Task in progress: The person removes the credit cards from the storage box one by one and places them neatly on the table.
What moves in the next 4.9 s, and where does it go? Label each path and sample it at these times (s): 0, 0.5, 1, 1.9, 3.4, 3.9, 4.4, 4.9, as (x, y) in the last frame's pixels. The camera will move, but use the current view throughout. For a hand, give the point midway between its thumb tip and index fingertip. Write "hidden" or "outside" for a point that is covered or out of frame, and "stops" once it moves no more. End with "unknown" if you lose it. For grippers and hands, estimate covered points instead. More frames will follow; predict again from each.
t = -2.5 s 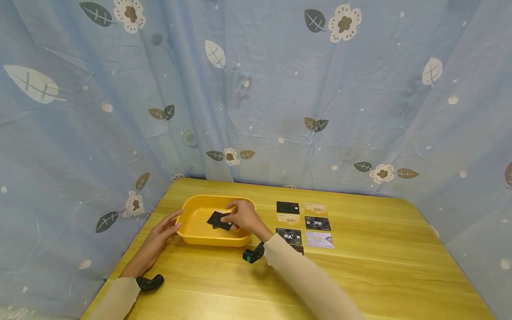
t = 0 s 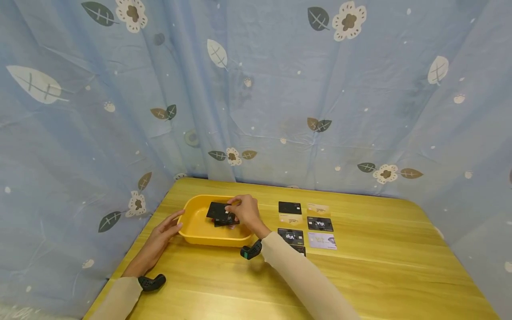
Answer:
plain black card: (220, 212) (222, 209) (227, 209) (245, 212) (299, 230) (313, 238) (323, 252) (327, 258)
right hand: (224, 207) (227, 205) (233, 205) (252, 207) (308, 225) (322, 234) (332, 244) (334, 250)

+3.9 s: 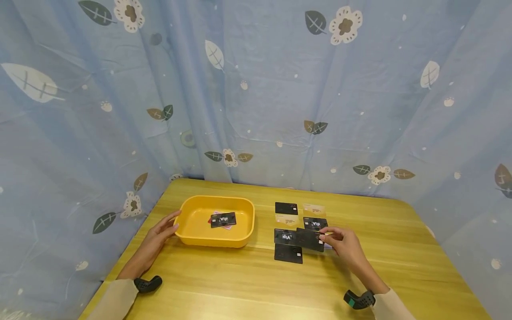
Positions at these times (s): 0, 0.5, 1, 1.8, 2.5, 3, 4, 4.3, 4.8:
plain black card: (310, 239) (319, 252) (323, 258) stops
right hand: (318, 235) (328, 245) (330, 250) (327, 254) (326, 254) (324, 241) (293, 217) (283, 213) (262, 204)

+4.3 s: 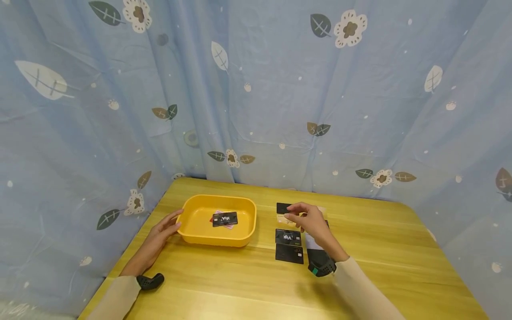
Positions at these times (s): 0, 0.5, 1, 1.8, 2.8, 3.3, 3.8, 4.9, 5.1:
black VIP card: (225, 219) (225, 219) (225, 219) (225, 219) (224, 219) (219, 222) (216, 218) (214, 212) (215, 211)
right hand: (284, 214) (264, 204) (241, 206) (223, 210) (224, 217) (220, 223) (219, 214) (218, 207) (219, 206)

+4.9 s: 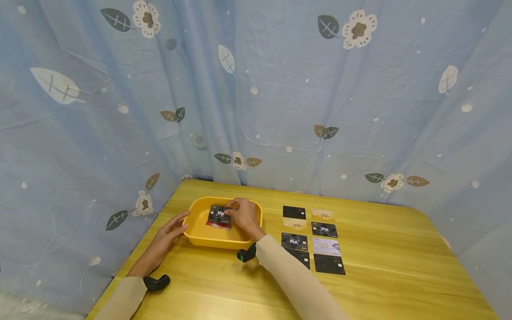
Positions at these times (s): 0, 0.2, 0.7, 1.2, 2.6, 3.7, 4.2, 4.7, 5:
black VIP card: (220, 214) (221, 213) (225, 212) (233, 211) (263, 228) (286, 256) (294, 271) (298, 276) (297, 277)
right hand: (224, 209) (225, 209) (229, 207) (238, 206) (270, 223) (293, 252) (300, 265) (299, 271) (298, 274)

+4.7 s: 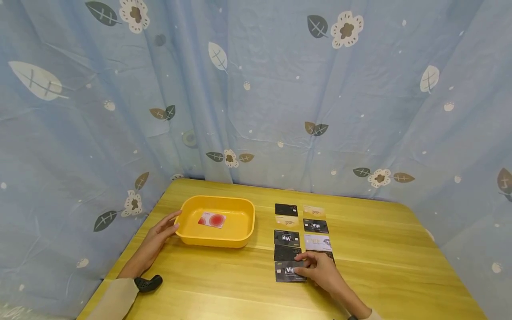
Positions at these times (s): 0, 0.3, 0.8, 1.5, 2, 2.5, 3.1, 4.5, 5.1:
right hand: (291, 266) (290, 269) (290, 268) (289, 261) (275, 233) (258, 219) (242, 208) (219, 212) (218, 217)

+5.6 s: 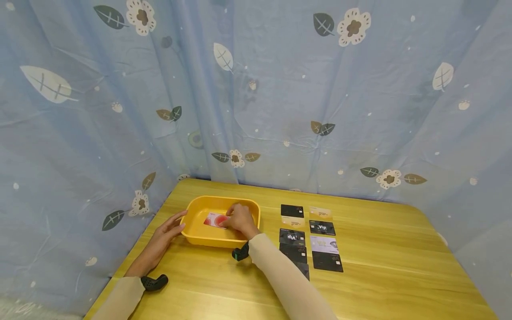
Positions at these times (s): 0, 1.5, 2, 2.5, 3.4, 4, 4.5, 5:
red and white card: (217, 220) (216, 216) (219, 213) (225, 213) (245, 218) (261, 225) (274, 232) (289, 240)
right hand: (221, 221) (222, 212) (226, 210) (232, 209) (252, 213) (268, 220) (281, 228) (297, 237)

